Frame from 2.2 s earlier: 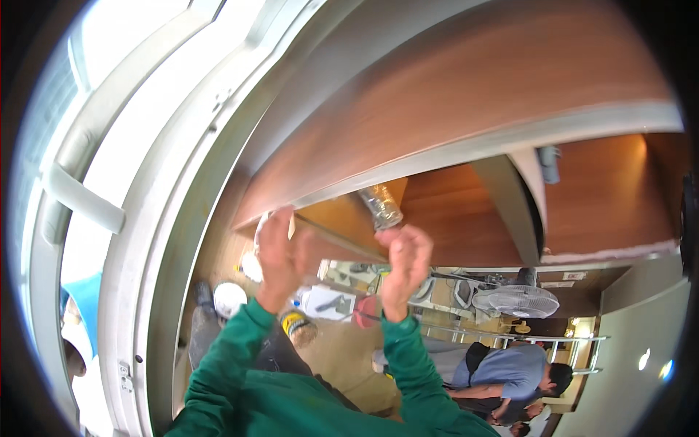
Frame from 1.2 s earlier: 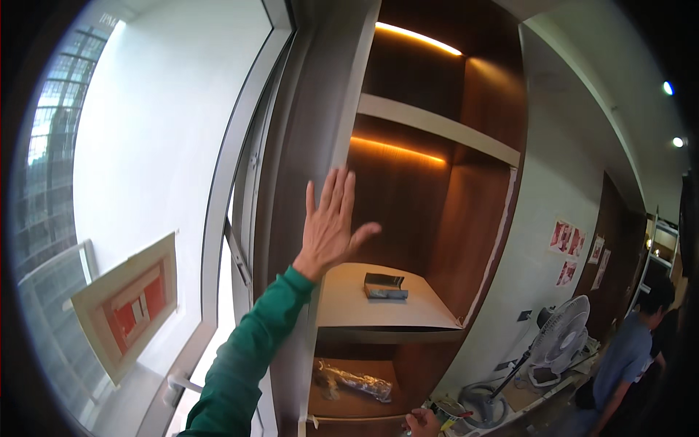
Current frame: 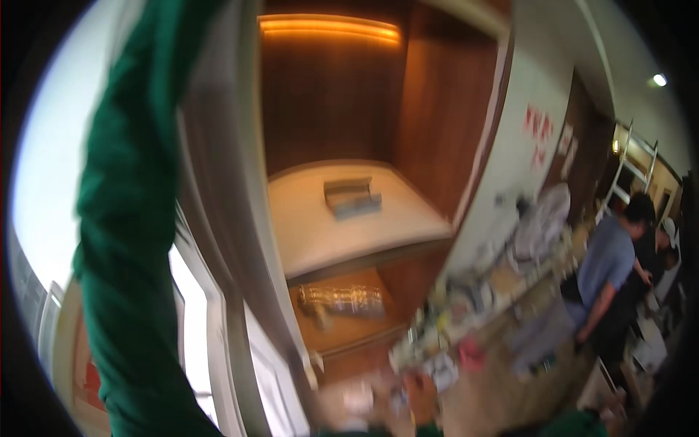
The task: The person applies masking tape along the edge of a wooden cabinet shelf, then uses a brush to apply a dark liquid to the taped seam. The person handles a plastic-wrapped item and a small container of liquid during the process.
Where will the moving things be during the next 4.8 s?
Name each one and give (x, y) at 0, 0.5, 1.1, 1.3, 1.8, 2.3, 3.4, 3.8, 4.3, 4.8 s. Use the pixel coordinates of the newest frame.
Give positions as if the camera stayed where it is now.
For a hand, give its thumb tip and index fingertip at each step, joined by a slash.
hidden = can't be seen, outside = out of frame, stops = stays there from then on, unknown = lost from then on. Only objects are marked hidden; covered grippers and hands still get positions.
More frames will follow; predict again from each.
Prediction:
dark red thin paintbrush: hidden (450, 388) (450, 388) (450, 388) (450, 388) (450, 388) (430, 418) (433, 420) (433, 426) (437, 408)
right hand: (409, 375)/(413, 372) (426, 395)/(426, 392) (443, 429)/(443, 429) (435, 426)/(435, 425) outside (448, 402)/(450, 404) (433, 436)/(430, 435) outside outside (438, 431)/(438, 430)

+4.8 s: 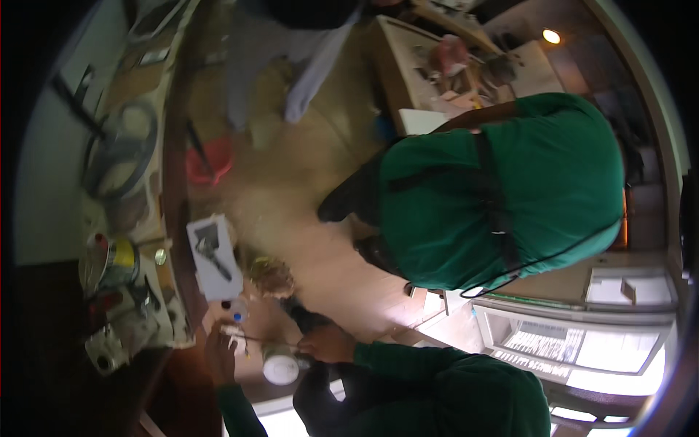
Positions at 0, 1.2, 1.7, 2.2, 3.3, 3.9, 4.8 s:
dark red thin paintbrush: (265, 342) (225, 236) (213, 255) stops
left hand: (217, 331)/(219, 326) (219, 362)/(218, 358) (175, 328)/(177, 335) (208, 376)/(207, 376) unknown
right hand: (308, 352)/(306, 349) (236, 247)/(238, 239) (204, 279)/(202, 272) (201, 288)/(196, 281) (226, 415)/(220, 410) outside outside

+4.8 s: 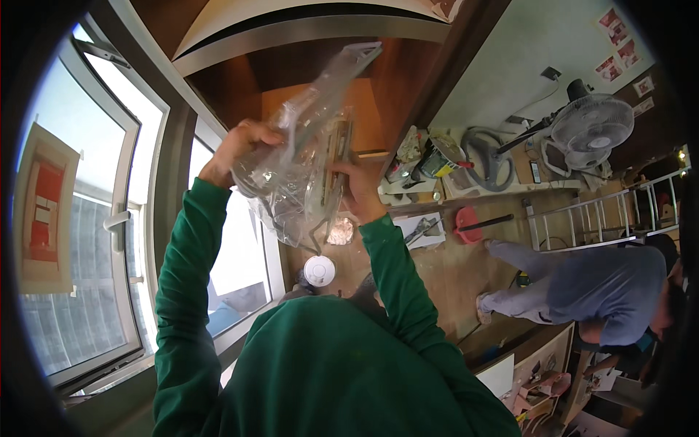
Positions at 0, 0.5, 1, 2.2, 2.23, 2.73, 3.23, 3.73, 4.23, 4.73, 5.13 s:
clear plastic bag of brushes: (304, 164) (318, 166) (323, 172) (293, 197) (292, 198) (283, 214) (288, 228) (295, 235) (317, 224) (316, 224) (321, 214)
silver-handled thin paintbrush: hidden hidden hidden hidden hidden hidden hidden (318, 196) (165, 227) (262, 247) hidden
left hand: (270, 136)/(286, 138) (256, 156)/(249, 139) (252, 162)/(247, 139) (315, 226)/(334, 184) (313, 222)/(331, 187) (311, 181)/(310, 168) (305, 198)/(310, 190) (292, 187)/(296, 172) (129, 169)/(134, 154) (290, 212)/(286, 214) (311, 197)/(300, 192)
right hand: (336, 160)/(334, 151) (363, 173)/(357, 165) (388, 177)/(374, 173) (362, 183)/(347, 179) (361, 184)/(347, 179) (354, 191)/(339, 186) (347, 203)/(335, 195) (348, 215)/(340, 206) (371, 204)/(360, 205) (355, 212)/(351, 204) (355, 214)/(348, 201)

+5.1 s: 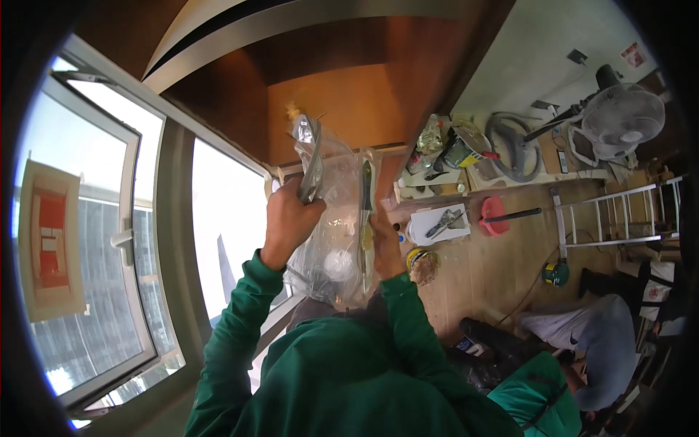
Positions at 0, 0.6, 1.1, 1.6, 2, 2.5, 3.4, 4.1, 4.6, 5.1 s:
clear plastic bag of brushes: (333, 216) (363, 253) (422, 257) (469, 211) (474, 181) (488, 184) (488, 184) (488, 184) hidden hidden
silver-handled thin paintbrush: hidden hidden hidden hidden hidden (420, 246) (409, 284) (423, 242) outside hidden
small metal cup of dark liquid: (396, 227) (396, 227) (396, 227) (396, 227) (396, 227) (396, 227) (393, 230) (339, 230) (221, 238) (111, 178)
left hand: (319, 202)/(308, 195) (368, 237)/(356, 240) (402, 246)/(392, 238) (398, 254)/(398, 249) (351, 265)/(348, 265) (399, 230)/(399, 233) (389, 232)/(396, 224) (349, 244)/(333, 222) (247, 244)/(219, 234) (133, 187)/(110, 177)
right hand: (371, 215)/(364, 200) (374, 250)/(363, 246) (422, 261)/(410, 257) (465, 217)/(468, 217) (472, 174)/(491, 162) (426, 245)/(416, 243) (410, 282)/(406, 282) (428, 244)/(420, 240) (381, 3)/outside unknown

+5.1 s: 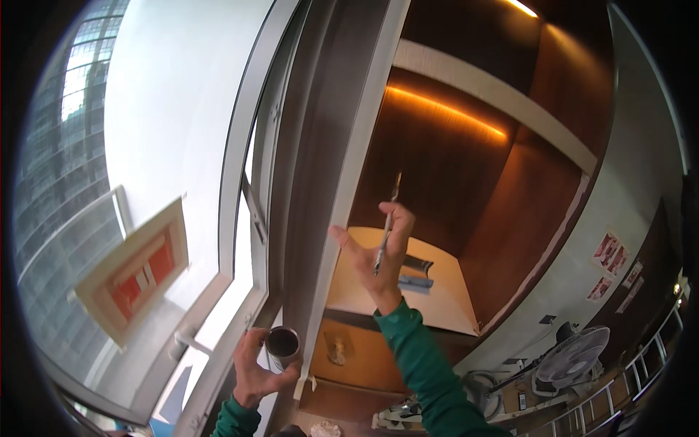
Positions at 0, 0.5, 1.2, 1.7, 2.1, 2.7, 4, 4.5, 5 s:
silver-handled thin paintbrush: (388, 224) (424, 235) (437, 109) (378, 223) (350, 244) (336, 260) (369, 272) (437, 191) (448, 157)
small metal cup of dark liquid: (282, 345) (283, 285) (275, 280) (286, 280) (291, 291) (297, 289) (297, 275) (292, 273) (279, 279)
left hand: (291, 360)/(271, 338) (283, 299)/(271, 262) (274, 292)/(269, 261) (277, 293)/(270, 250) (280, 304)/(276, 251) (281, 301)/(279, 250) (282, 282)/(275, 243) (282, 266)/(271, 229) (274, 281)/(262, 240)
right hand: (342, 223)/(389, 202) (418, 265)/(423, 247) (414, 113)/(389, 87) (376, 220)/(367, 227) (322, 251)/(320, 247) (317, 259)/(315, 257) (380, 284)/(372, 270) (459, 214)/(453, 195) (466, 172)/(468, 152)

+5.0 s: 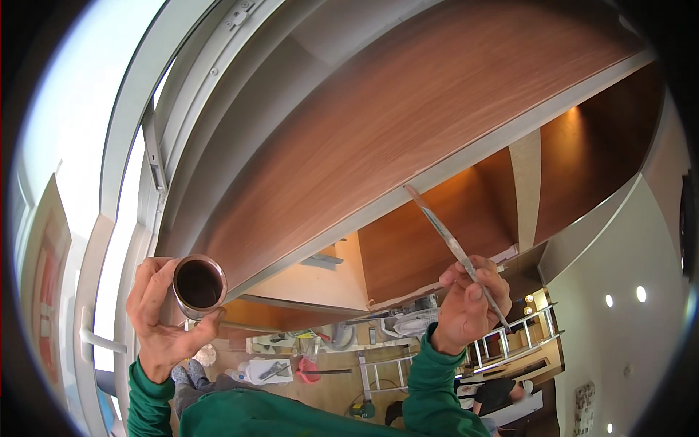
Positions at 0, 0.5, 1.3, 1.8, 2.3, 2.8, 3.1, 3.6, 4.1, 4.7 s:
silver-handled thin paintbrush: (459, 253) (456, 254) (460, 261) (489, 244) (457, 267) (492, 251) (503, 242) (531, 229) (528, 236) (561, 224)
right hand: (471, 292)/(480, 268) (468, 291)/(476, 265) (469, 299)/(474, 281) (495, 280)/(501, 266) (467, 296)/(471, 282) (511, 281)/(515, 252) (522, 271)/(524, 241) (544, 259)/(552, 232) (541, 260)/(544, 235) (570, 259)/(577, 232)

